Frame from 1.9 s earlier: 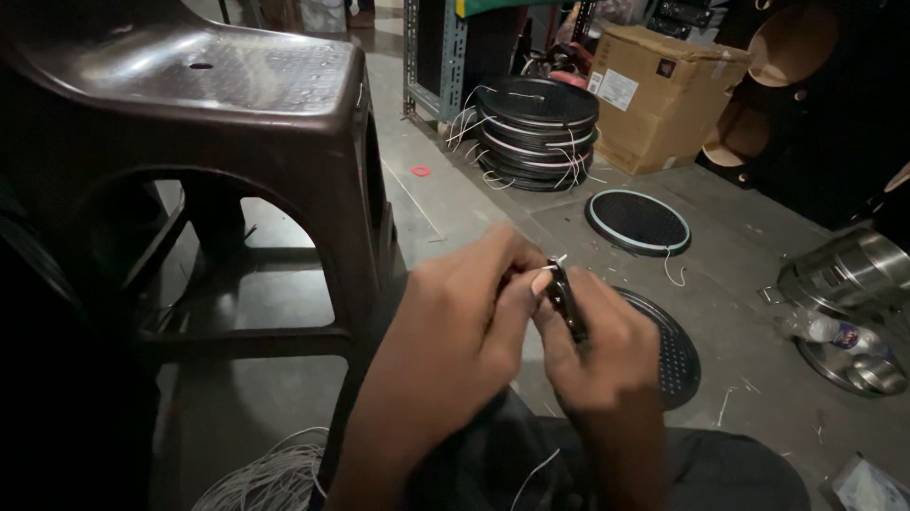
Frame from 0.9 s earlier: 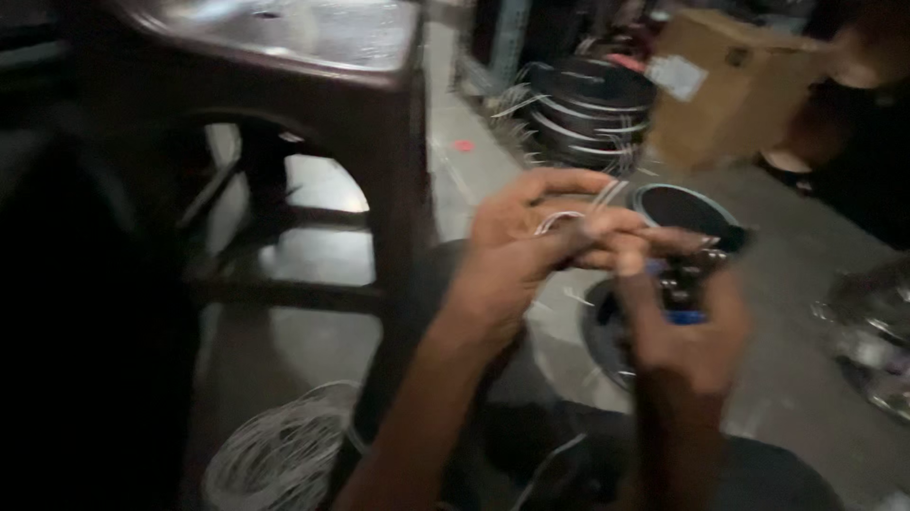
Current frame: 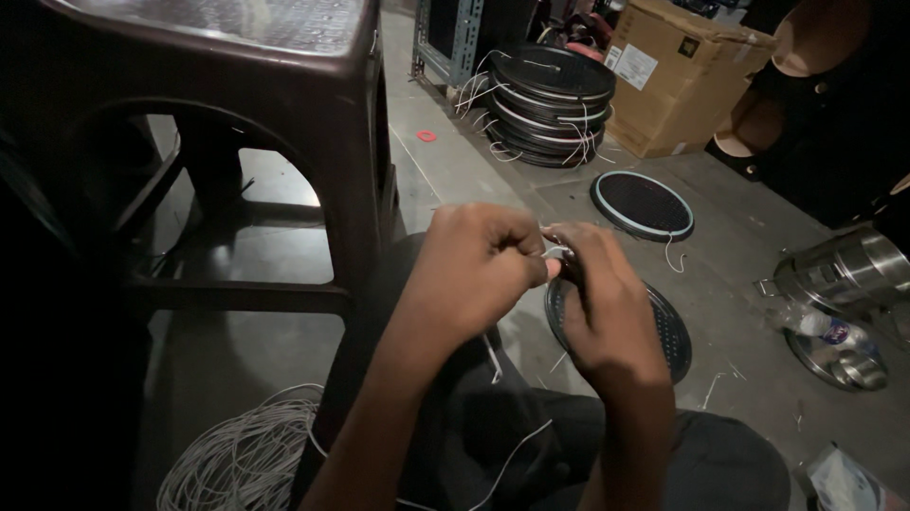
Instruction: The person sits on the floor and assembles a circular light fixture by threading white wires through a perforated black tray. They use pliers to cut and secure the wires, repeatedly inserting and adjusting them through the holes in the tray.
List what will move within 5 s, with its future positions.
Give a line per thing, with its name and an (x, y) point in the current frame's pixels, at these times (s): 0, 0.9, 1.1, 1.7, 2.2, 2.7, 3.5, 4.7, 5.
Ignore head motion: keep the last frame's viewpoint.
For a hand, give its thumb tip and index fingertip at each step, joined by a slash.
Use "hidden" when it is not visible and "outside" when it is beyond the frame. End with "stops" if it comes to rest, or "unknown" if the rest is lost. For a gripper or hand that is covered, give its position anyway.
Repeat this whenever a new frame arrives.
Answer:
blue-handled wire cutter pliers: (569, 265) (559, 270) (554, 271) (573, 262) (553, 256) (589, 257) (650, 383) (635, 335) (654, 343)
short white wire piece: (491, 348) (485, 346) (483, 349) (530, 246) (499, 317) (522, 301) (620, 339) (596, 380) (617, 378)
left hand: (548, 264)/(531, 261) (529, 255)/(515, 254) (528, 255)/(516, 257) (578, 240)/(545, 231) (546, 214)/(517, 219) (528, 206)/(529, 214) (615, 264)/(612, 268) (601, 326)/(596, 333) (623, 334)/(623, 346)
right hand: (569, 282)/(555, 227) (542, 282)/(544, 250) (541, 281)/(540, 249) (540, 267)/(545, 261) (521, 238)/(528, 225) (545, 243)/(564, 221) (670, 350)/(689, 354) (625, 321)/(630, 334) (639, 327)/(638, 332)

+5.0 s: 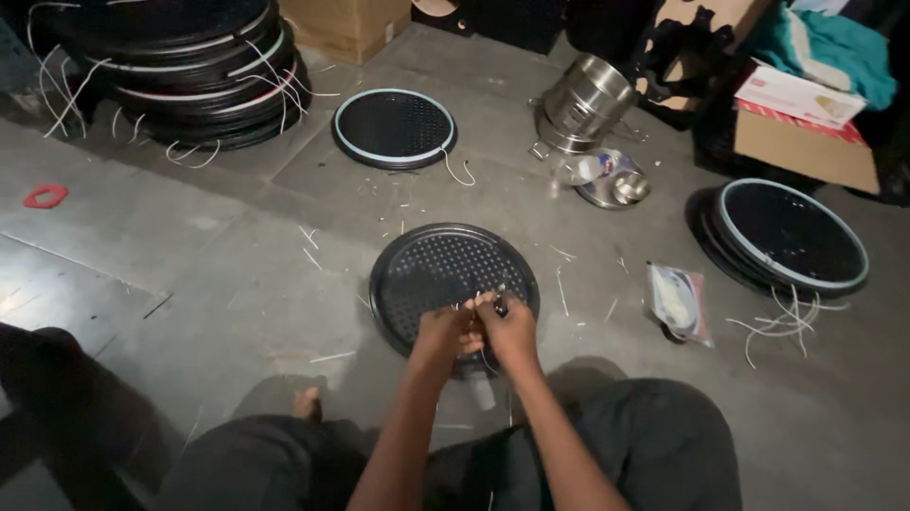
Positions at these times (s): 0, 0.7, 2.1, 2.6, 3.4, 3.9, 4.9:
blue-handled wire cutter pliers: (500, 305) (507, 349) (473, 350) (471, 349) (469, 354) (471, 352) (475, 348)
short white wire piece: (483, 355) (462, 324) (455, 314) (452, 311) (457, 315) (457, 317) (462, 327)
left hand: (468, 306)/(474, 317) (478, 333)/(475, 323) (461, 313)/(466, 304) (460, 314)/(462, 307) (464, 320)/(468, 308) (467, 327)/(470, 316) (464, 338)/(468, 329)
right hand: (481, 298)/(481, 300) (491, 342)/(501, 342) (480, 360)/(472, 341) (478, 363)/(477, 346) (478, 366)/(475, 349) (477, 365)/(474, 348) (486, 348)/(488, 341)

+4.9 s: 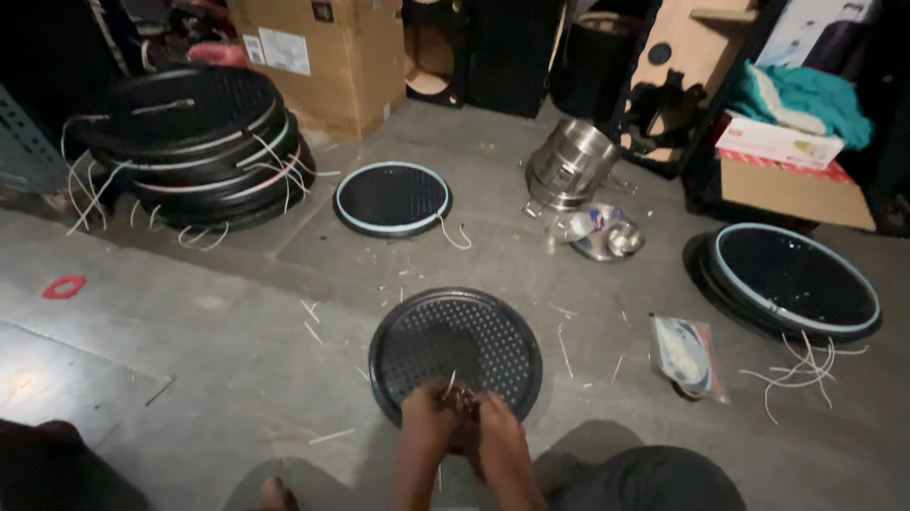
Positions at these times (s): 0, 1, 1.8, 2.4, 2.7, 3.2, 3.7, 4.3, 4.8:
blue-handled wire cutter pliers: (468, 406) (477, 407) (483, 407) (477, 407) (479, 401) (483, 415) (503, 401) (506, 399) (485, 408)
short white wire piece: (452, 385) (459, 390) (463, 391) (465, 412) (463, 413) (459, 393) (470, 444) (469, 441) (469, 431)
left hand: (454, 396)/(458, 387) (470, 391)/(467, 389) (484, 391)/(464, 398) (465, 381)/(465, 377) (465, 383)/(467, 379) (483, 396)/(461, 403) (466, 383)/(461, 376) (470, 388)/(471, 383) (462, 392)/(472, 386)
right hand: (478, 405)/(481, 398) (493, 412)/(487, 386) (500, 408)/(499, 400) (491, 393)/(470, 389) (482, 406)/(475, 397) (497, 412)/(499, 397) (500, 383)/(506, 382) (482, 383)/(483, 379) (483, 388)/(482, 382)

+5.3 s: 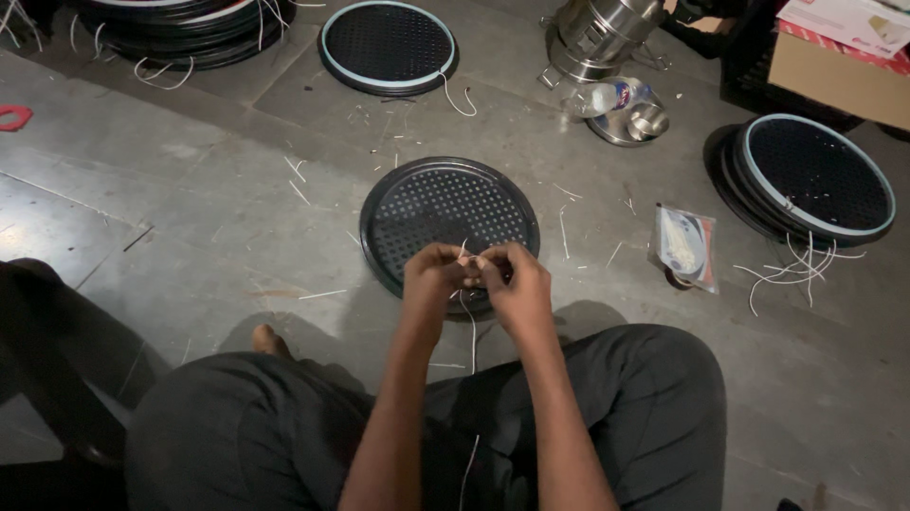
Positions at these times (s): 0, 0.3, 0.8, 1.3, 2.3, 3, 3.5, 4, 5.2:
left hand: (463, 261)/(468, 255) (459, 254)/(464, 252) (460, 264)/(451, 251) (459, 262)/(444, 254) stops
right hand: (484, 261)/(487, 257) (479, 262)/(484, 258) (474, 270)/(481, 269) (480, 264)/(490, 257) (474, 273)/(479, 256) (466, 272)/(475, 260) (477, 265)/(456, 270) (470, 270)/(473, 269) (464, 272)/(476, 267)

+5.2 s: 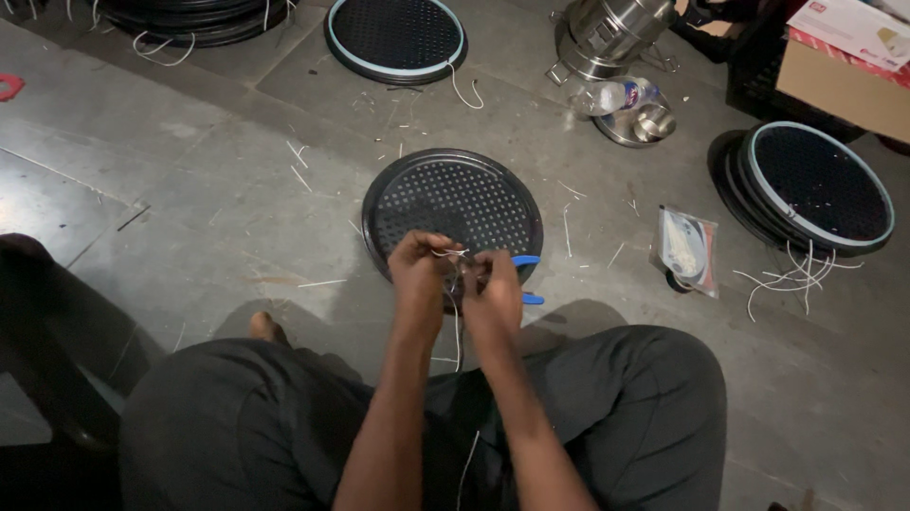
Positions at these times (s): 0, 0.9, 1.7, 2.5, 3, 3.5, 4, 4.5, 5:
left hand: (450, 259)/(443, 244) (448, 259)/(442, 244) (446, 260)/(441, 243) (448, 258)/(441, 242) (445, 264)/(442, 245) (447, 263)/(442, 244) (446, 260)/(446, 241) (465, 256)/(465, 245) (457, 256)/(460, 243)
right hand: (467, 269)/(479, 264) (465, 267)/(470, 258) (467, 267)/(473, 263) (479, 262)/(471, 272) (470, 268)/(478, 258) (474, 263)/(476, 257) stops

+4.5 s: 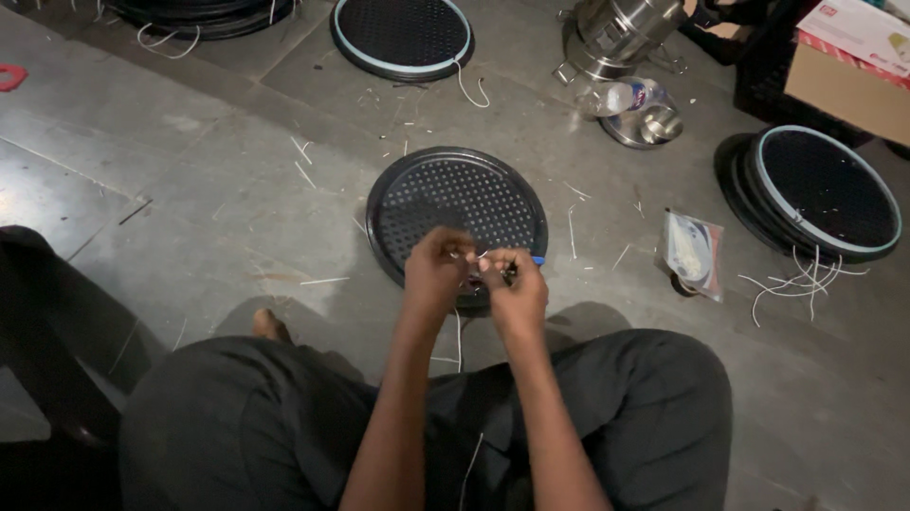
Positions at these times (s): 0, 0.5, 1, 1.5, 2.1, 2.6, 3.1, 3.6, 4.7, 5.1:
blue-handled wire cutter pliers: (509, 273) (505, 271) (505, 273) (492, 281) (504, 272) (501, 276) stops
left hand: (470, 256)/(470, 244) (462, 255)/(466, 243) (476, 249)/(471, 240) (472, 261)/(479, 251) (482, 246)/(484, 248) (485, 253)/(486, 252) (484, 266)/(492, 252) (478, 265)/(488, 250) (477, 255)/(481, 244) (479, 253)/(479, 244)
right hand: (482, 261)/(490, 259) (487, 260)/(492, 256) (485, 259)/(490, 251) (494, 259)/(500, 256) (501, 251)/(508, 247) (502, 252)/(511, 245) (506, 259)/(512, 240) (504, 261)/(509, 253) (496, 261)/(500, 259) (503, 254)/(499, 253)

